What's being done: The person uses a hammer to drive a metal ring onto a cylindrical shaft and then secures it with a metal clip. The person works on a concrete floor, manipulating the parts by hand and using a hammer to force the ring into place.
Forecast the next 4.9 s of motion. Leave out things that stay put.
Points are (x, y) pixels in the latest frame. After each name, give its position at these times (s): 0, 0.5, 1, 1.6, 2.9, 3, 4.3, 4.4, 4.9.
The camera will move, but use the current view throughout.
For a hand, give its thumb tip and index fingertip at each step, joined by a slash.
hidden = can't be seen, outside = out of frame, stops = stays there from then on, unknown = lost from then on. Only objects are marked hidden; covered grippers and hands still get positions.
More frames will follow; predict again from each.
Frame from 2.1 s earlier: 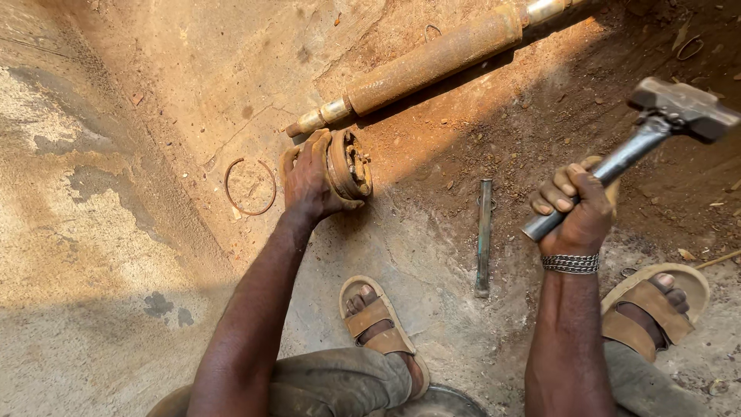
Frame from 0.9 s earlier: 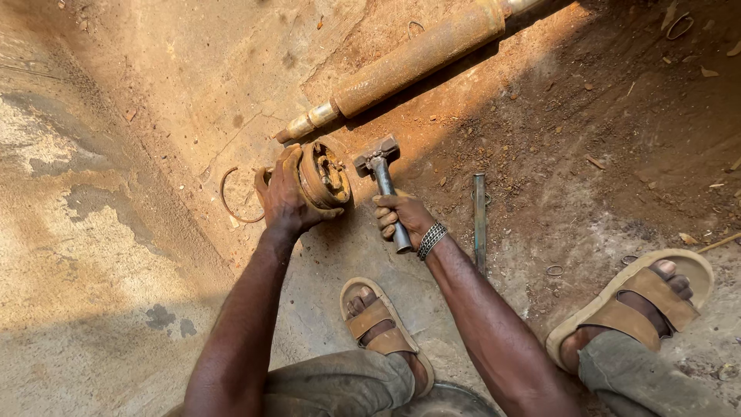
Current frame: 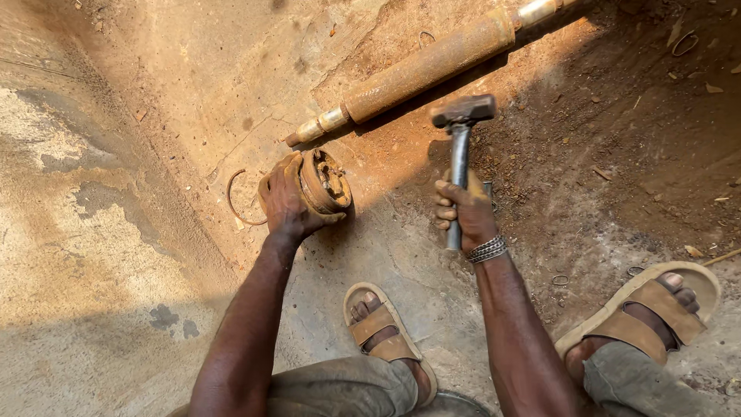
steel-handled hammer: (460, 160) (391, 180) (535, 179) (556, 203) (572, 202) (569, 200) (494, 197) (467, 200) (590, 199)
rusty flanged cylinder assembly with bolts: (310, 188) (305, 188) (307, 199) (323, 196) (391, 226) (391, 216) (403, 159) stops
left hand: (343, 222)/(297, 156) (339, 221)/(290, 159) (333, 180)/(293, 156) (349, 182)/(337, 160) (380, 235)/(384, 202) (381, 227)/(383, 195) (428, 204)/(409, 118) stops
right hand: (442, 184)/(447, 180) (381, 204)/(385, 201) (527, 215)/(544, 196) (575, 235)/(605, 203) (570, 229)/(597, 203) (571, 230)/(596, 203) (503, 185)/(488, 190) (469, 193)/(455, 204) (595, 197)/(565, 189)

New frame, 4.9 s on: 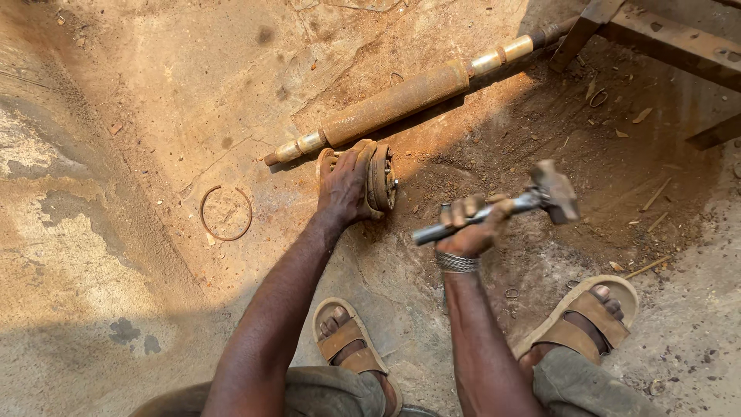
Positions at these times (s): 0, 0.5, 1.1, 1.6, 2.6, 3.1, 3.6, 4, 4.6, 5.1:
steel-handled hammer: (509, 207) (640, 210) (625, 201) (431, 232) (503, 201) (535, 218) (546, 217) stops
rusty flanged cylinder assembly with bolts: (358, 178) (355, 178) (361, 177) (350, 176) (329, 174) (327, 189) (331, 209) (343, 215) (347, 225) (350, 226)
left hand: (379, 221)/(364, 145) (378, 223)/(362, 146) (379, 220)/(369, 146) (366, 216)/(352, 144) (346, 216)/(331, 146) (357, 240)/(335, 177) (366, 197)/(342, 177) (374, 224)/(355, 193) (354, 201)/(341, 190) (353, 208)/(350, 199)
right hand: (514, 208)/(492, 204) (628, 207)/(596, 193) (628, 204)/(594, 203) (448, 220)/(435, 232) (487, 213)/(504, 212) (510, 213)/(534, 199) (389, 211)/(393, 201) (385, 209)/(374, 204) (389, 227)/(386, 213) (385, 203)/(387, 209)

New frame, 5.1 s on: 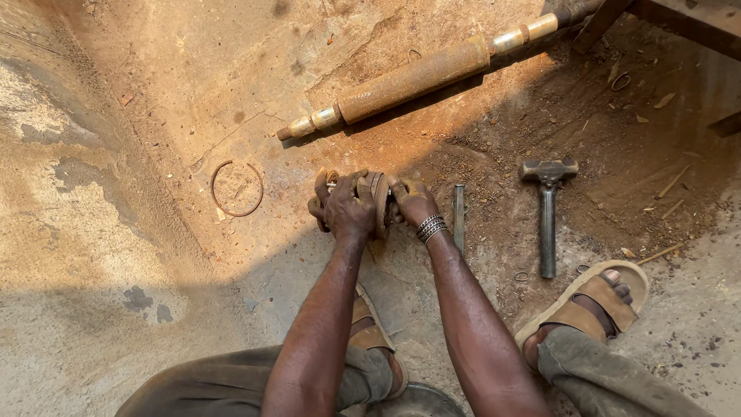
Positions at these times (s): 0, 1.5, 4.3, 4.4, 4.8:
rusty flanged cylinder assembly with bolts: (357, 203) (376, 193) (395, 188) (384, 199) (386, 200)
left hand: (363, 184)/(359, 175) (381, 169)/(365, 166) (390, 172)/(383, 171) (388, 175)/(381, 174) (394, 171)/(389, 178)
right hand: (393, 182)/(394, 188) (475, 215)/(500, 197) unknown

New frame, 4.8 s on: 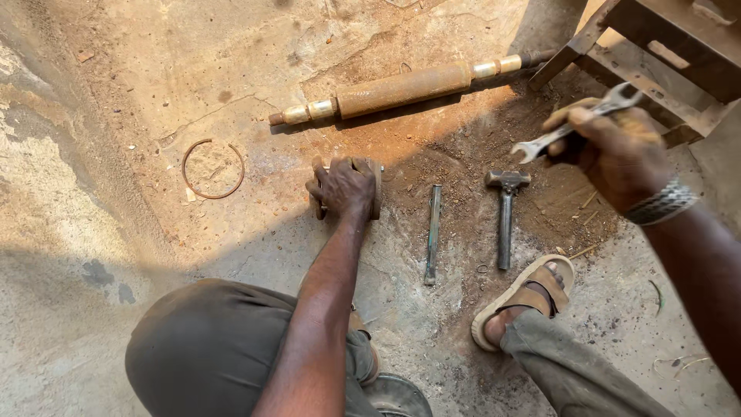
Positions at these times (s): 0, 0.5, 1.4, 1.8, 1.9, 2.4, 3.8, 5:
rusty flanged cylinder assembly with bolts: (347, 189) (359, 186) (356, 186) (354, 186) (353, 186) (353, 197) (356, 204) (360, 205)
silver open-ended wrench: (577, 123) (403, 136) (395, 138) (384, 177) (382, 183) (390, 197) (393, 214) (415, 200)
left hand: (360, 161)/(352, 168) (371, 161)/(367, 168) (369, 160)/(364, 169) (369, 163)/(363, 173) (370, 167)/(361, 171) (365, 172)/(360, 177) (370, 187)/(340, 192) (376, 191)/(345, 191)
right hand: (568, 116)/(558, 127) (402, 131)/(407, 136) (391, 110)/(389, 117) (381, 171)/(381, 175) (377, 186)/(379, 189) (379, 200)/(387, 199) (373, 219)/(402, 205) (414, 204)/(417, 201)

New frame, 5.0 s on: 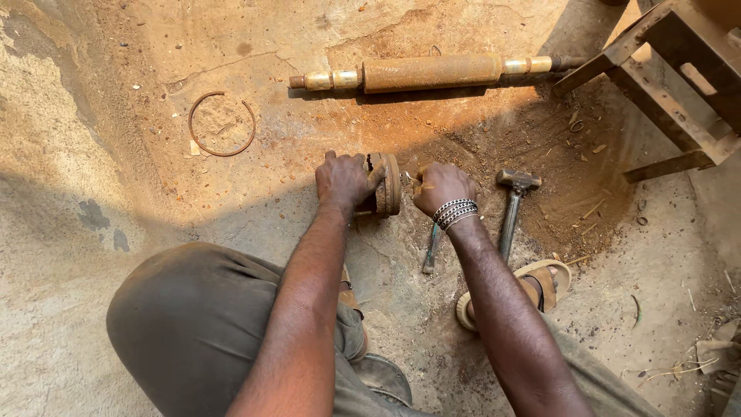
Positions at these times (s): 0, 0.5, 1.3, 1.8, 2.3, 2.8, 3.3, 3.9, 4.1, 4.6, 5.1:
rusty flanged cylinder assembly with bolts: (367, 184) (369, 180) (366, 177) (365, 185) (373, 189) (373, 172) (371, 172) (373, 169) (373, 170) (364, 169) (375, 169)
silver open-ended wrench: (424, 184) (404, 173) (405, 193) (403, 198) (438, 194) (425, 159) (415, 154) (412, 175) (413, 172) (426, 178) (421, 150)
left hand: (386, 171)/(352, 169) (389, 168)/(354, 168) (386, 161)/(354, 158) (339, 145)/(338, 141) (326, 173)/(331, 183) (327, 161)/(335, 174) (322, 164)/(323, 177) (320, 164)/(329, 179) (320, 161)/(329, 175) (316, 154)/(330, 170) (342, 147)/(337, 170)
right hand: (422, 188)/(425, 185) (395, 178)/(406, 174) (397, 202)/(416, 183) (398, 214)/(397, 190) (437, 188)/(437, 185) (429, 166)/(428, 161) (420, 162)/(425, 171) (411, 184)/(412, 179) (413, 178)/(405, 172) (429, 187)/(432, 172) (424, 159)/(427, 164)

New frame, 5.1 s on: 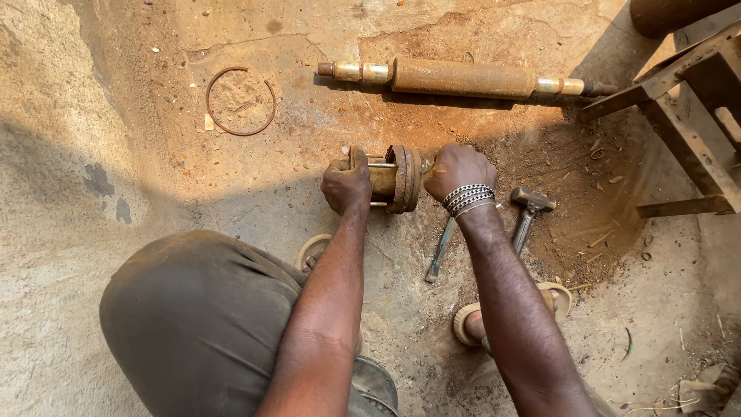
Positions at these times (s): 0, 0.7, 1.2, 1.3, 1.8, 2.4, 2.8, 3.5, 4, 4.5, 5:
rusty flanged cylinder assembly with bolts: (386, 178) (379, 184) (386, 186) (384, 184) (373, 197) (382, 184) (384, 186) (388, 179) (391, 176) (393, 182) (394, 175)
silver open-ended wrench: (440, 167) (428, 189) (425, 205) (424, 204) (415, 211) (418, 201) (416, 202) (452, 185) (439, 172) (426, 195) (443, 173)
left hand: (356, 151)/(347, 173) (358, 158)/(341, 179) (366, 154)/(345, 164) (363, 154)/(344, 164) (356, 165)/(336, 178) (361, 149)/(340, 162) (359, 148)/(346, 163) (365, 146)/(349, 157) (369, 143)/(350, 157) (368, 145)/(348, 161) (370, 143)/(352, 155)
right hand: (442, 176)/(444, 181) (424, 191)/(431, 184) (426, 222)/(441, 195) (421, 226)/(434, 202) (411, 215)/(416, 218) (416, 196)/(428, 199) (421, 197)/(413, 193) (452, 194)/(454, 195) (433, 167)/(440, 157) (418, 207)/(437, 197) (441, 183)/(432, 163)

